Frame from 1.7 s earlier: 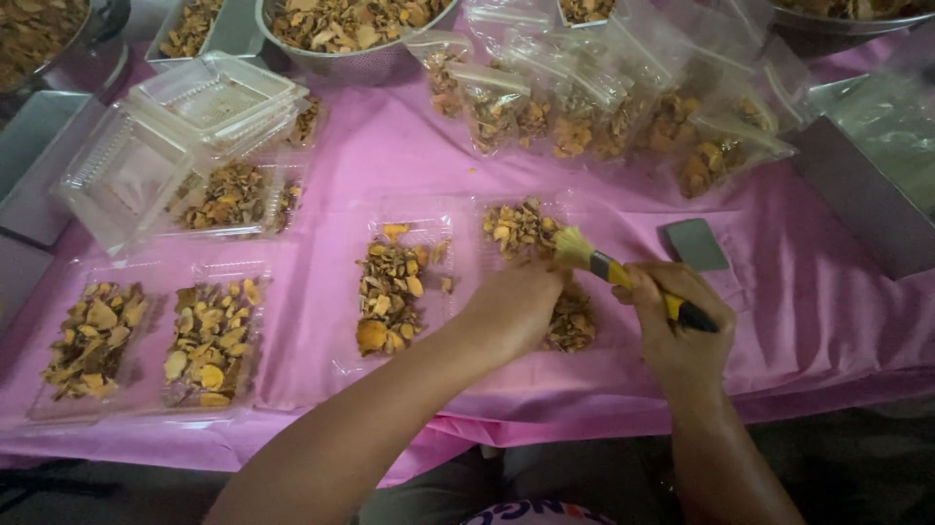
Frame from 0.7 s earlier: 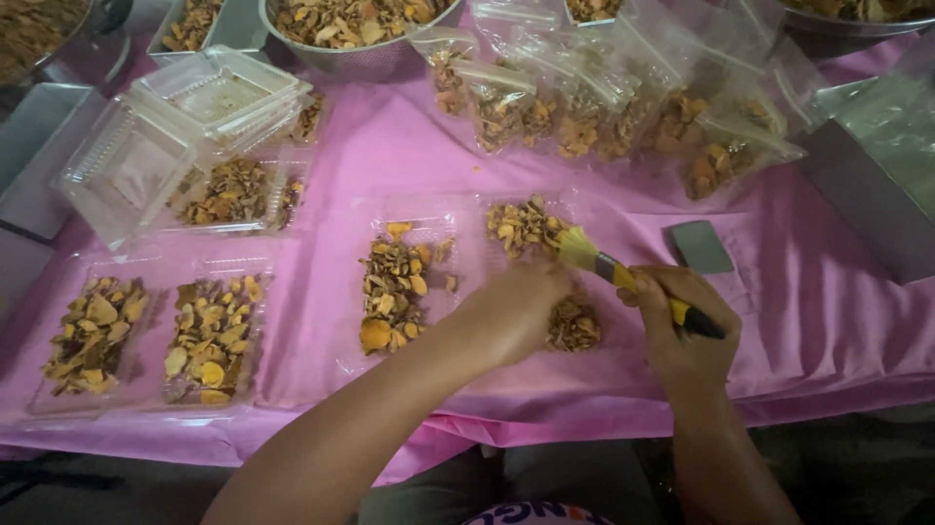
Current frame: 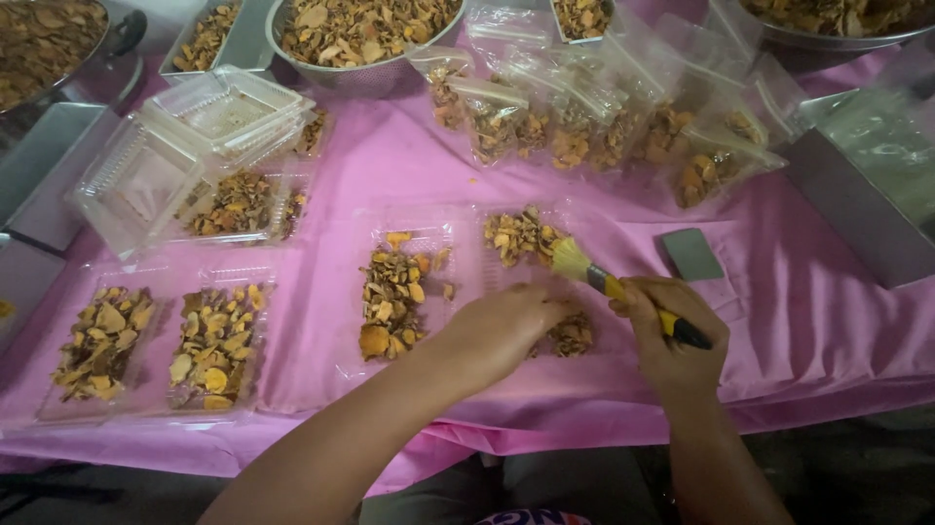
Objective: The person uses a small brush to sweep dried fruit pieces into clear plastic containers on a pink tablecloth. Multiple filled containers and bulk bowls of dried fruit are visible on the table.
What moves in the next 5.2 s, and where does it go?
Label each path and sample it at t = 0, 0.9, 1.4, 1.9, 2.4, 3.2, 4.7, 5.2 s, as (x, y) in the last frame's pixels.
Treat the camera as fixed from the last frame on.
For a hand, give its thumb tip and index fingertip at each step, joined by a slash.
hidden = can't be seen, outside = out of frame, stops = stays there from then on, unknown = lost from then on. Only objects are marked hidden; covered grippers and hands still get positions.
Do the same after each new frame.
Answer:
yellow-handled brush: (628, 295) (646, 307) (639, 306) (617, 319) (642, 309) (656, 294) (655, 305) (639, 291)
pinch of dried fruit pieces: hidden (506, 287) (525, 280) (510, 275) (516, 274) (526, 280) hidden hidden
left hand: (539, 340)/(553, 334) (523, 306)/(530, 290) (532, 283)/(529, 265) (521, 281)/(528, 260) (514, 282)/(516, 261) (532, 289)/(530, 264) (554, 283)/(558, 294) (544, 323)/(547, 331)
right hand: (628, 287)/(623, 288) (654, 307)/(635, 304) (662, 304)/(637, 304) (646, 315)/(621, 313) (665, 298)/(642, 295) (673, 279)/(650, 291) (661, 293)/(652, 293) (639, 284)/(635, 287)

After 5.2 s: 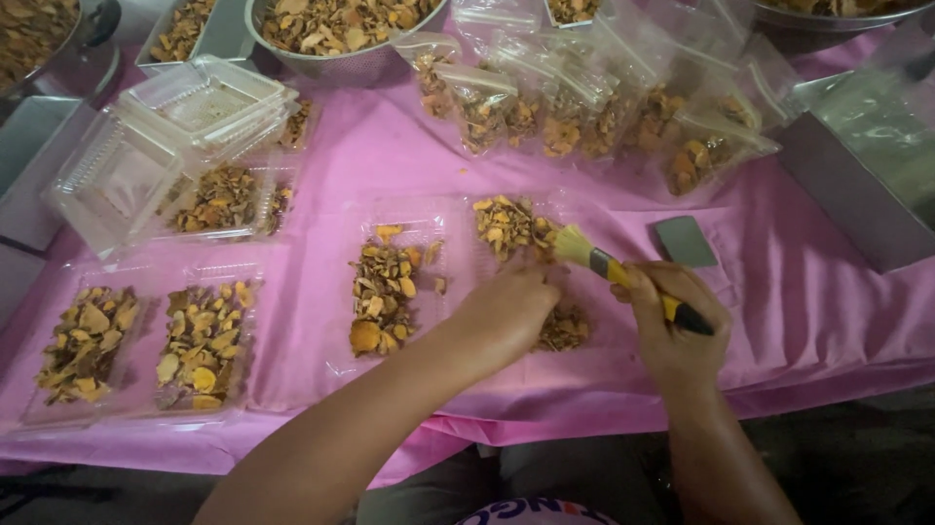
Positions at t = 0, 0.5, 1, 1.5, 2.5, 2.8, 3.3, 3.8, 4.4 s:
yellow-handled brush: (630, 279) (627, 281) (625, 286) (627, 285) (639, 285) (638, 294) (634, 310) (665, 294) (673, 296)
pinch of dried fruit pieces: hidden hidden hidden hidden (518, 289) (517, 266) (518, 246) (521, 203) hidden
left hand: (534, 313)/(538, 322) (534, 345)/(552, 324) (525, 336)/(539, 342) (526, 340)/(542, 332) (534, 313)/(542, 302) (527, 263)/(532, 248) (515, 253)/(523, 237) (522, 210)/(520, 196) (522, 200)/(531, 203)
right hand: (629, 271)/(625, 275) (629, 271)/(623, 273) (630, 274)/(622, 278) (631, 275)/(621, 283) (651, 279)/(642, 284) (672, 288)/(639, 289) (671, 295)/(635, 297) (694, 281)/(658, 286) (694, 285)/(666, 281)

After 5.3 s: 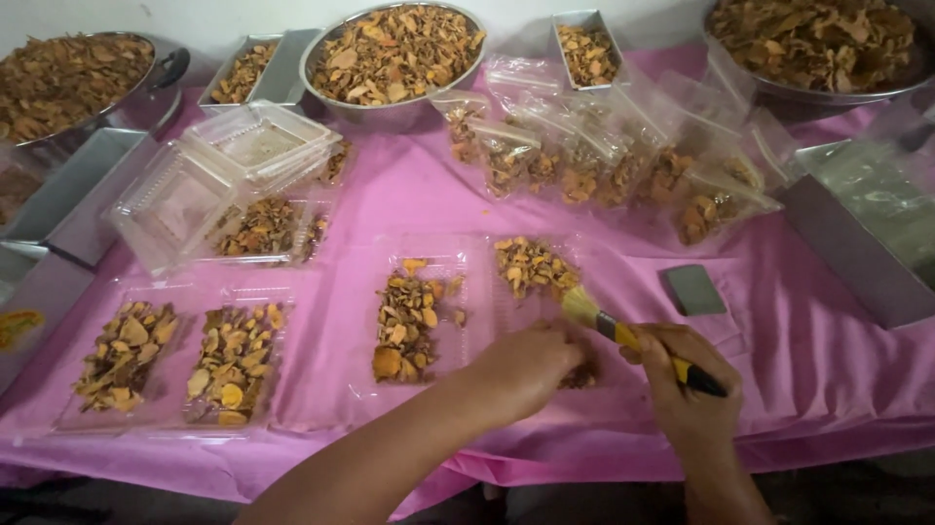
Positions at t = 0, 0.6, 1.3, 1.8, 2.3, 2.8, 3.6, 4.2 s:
yellow-handled brush: (638, 343) (645, 343) (647, 343) (643, 352) (656, 351) (654, 338) (656, 337) (665, 349)
pinch of dried fruit pieces: hidden hidden hidden (536, 302) (532, 304) (534, 305) (536, 306) (515, 238)
left hand: (577, 382)/(589, 386) (547, 364)/(542, 381) (567, 348)/(575, 371) (539, 308)/(537, 285) (534, 306)/(533, 290) (537, 311)/(537, 294) (536, 313)/(535, 297) (512, 236)/(526, 232)
right hand: (645, 340)/(634, 336) (647, 340)/(637, 333) (652, 338)/(641, 333) (666, 346)/(640, 339) (681, 337)/(655, 337) (675, 331)/(645, 331) (678, 333)/(648, 333) (685, 338)/(662, 333)

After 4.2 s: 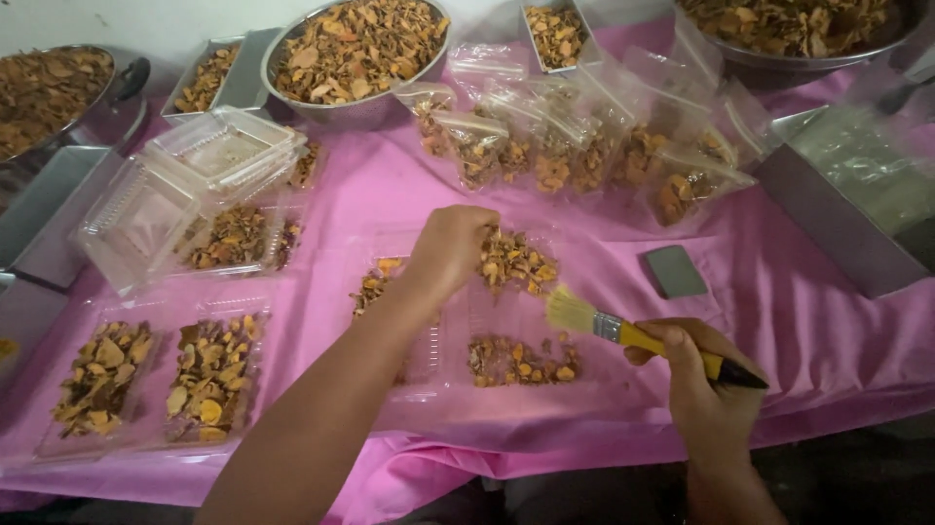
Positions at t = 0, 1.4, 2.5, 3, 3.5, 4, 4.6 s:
yellow-handled brush: (649, 340) (636, 334) (636, 336) (632, 331) (633, 332) (654, 331) (621, 349)
pinch of dried fruit pieces: hidden hidden hidden hidden hidden (513, 329) (507, 295)
left hand: (488, 230)/(503, 225) (556, 352)/(558, 362) (537, 373)/(551, 381) (530, 367)/(515, 382) (517, 378)/(546, 376) (530, 344)/(527, 340) (511, 296)/(517, 275)
right hand: (669, 327)/(646, 323) (636, 324)/(626, 332) (637, 328)/(630, 333) (641, 328)/(630, 321) (644, 327)/(632, 320) (676, 321)/(648, 320) (648, 337)/(618, 340)

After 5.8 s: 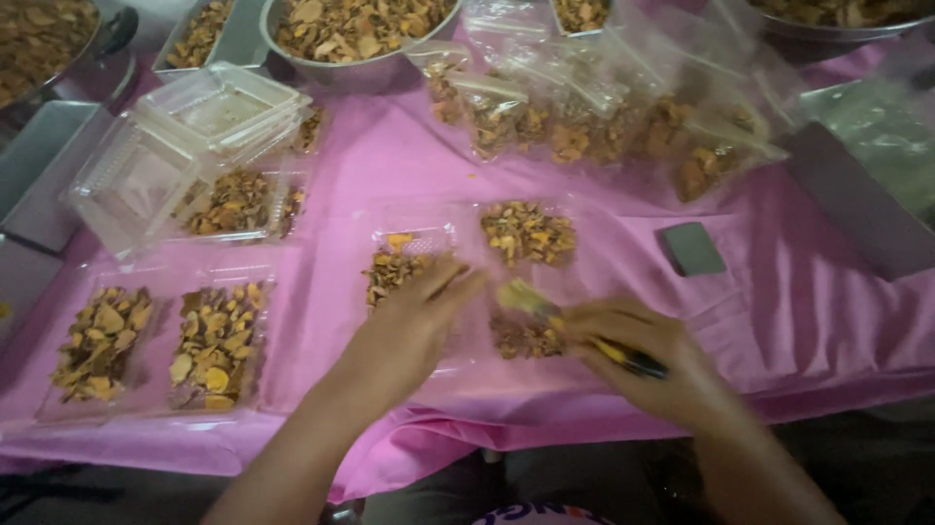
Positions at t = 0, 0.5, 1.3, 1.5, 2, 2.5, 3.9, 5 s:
yellow-handled brush: (580, 328) (595, 348) (632, 338) (645, 312) (627, 310) (625, 313) (659, 327) (692, 305)
pinch of dried fruit pieces: hidden hidden hidden hidden hidden hidden (531, 284) (523, 190)
left hand: (437, 323)/(485, 278) (445, 379)/(464, 349) (450, 383)/(451, 349) (488, 418)/(506, 342) (557, 349)/(561, 349) (558, 347)/(575, 357) (535, 290)/(540, 272) (538, 202)/(538, 182)
right hand: (579, 348)/(566, 326) (587, 370)/(565, 356) (637, 368)/(616, 352) (636, 327)/(625, 307) (619, 317)/(610, 310) (615, 320)/(604, 312) (690, 324)/(663, 321) (716, 298)/(690, 299)

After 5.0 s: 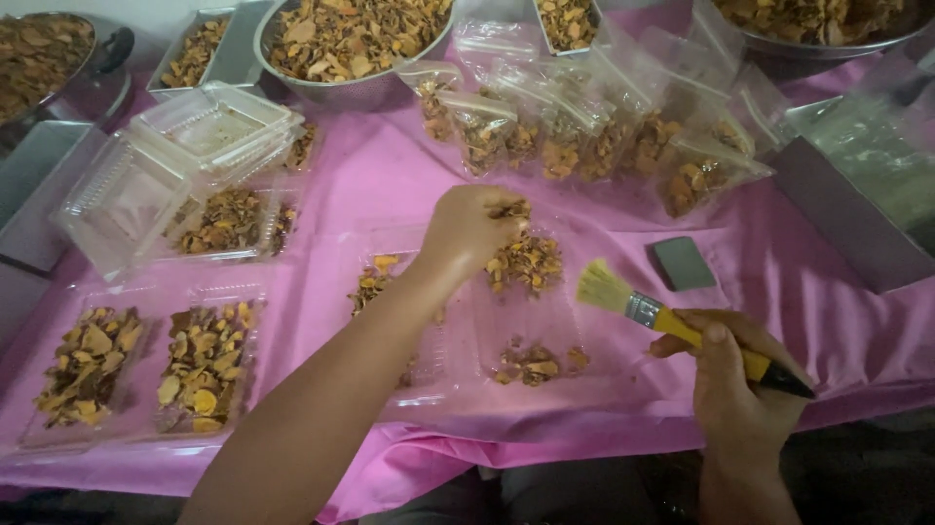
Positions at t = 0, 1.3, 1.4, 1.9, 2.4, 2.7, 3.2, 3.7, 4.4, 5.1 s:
yellow-handled brush: (687, 330) (578, 340) (606, 331) (629, 359) (623, 357) (618, 356) (614, 353) (613, 349) (657, 328) (636, 334)
pinch of dried fruit pieces: hidden hidden hidden hidden hidden hidden hidden hidden (491, 310) (508, 279)
left hand: (530, 226)/(529, 205) (488, 433)/(545, 405) (487, 437)/(556, 403) (550, 400)/(574, 390) (558, 389)/(567, 381) (558, 404)/(553, 401) (524, 404)/(529, 408) (513, 398)/(491, 392) (523, 332)/(530, 315) (517, 293)/(516, 268)
right hand: (710, 323)/(684, 323) (584, 353)/(574, 332) (604, 346)/(595, 328) (630, 357)/(616, 351) (624, 356)/(611, 349) (621, 356)/(609, 349) (617, 352)/(604, 352) (620, 351)/(607, 346) (683, 328)/(658, 324) (659, 333)/(632, 325)

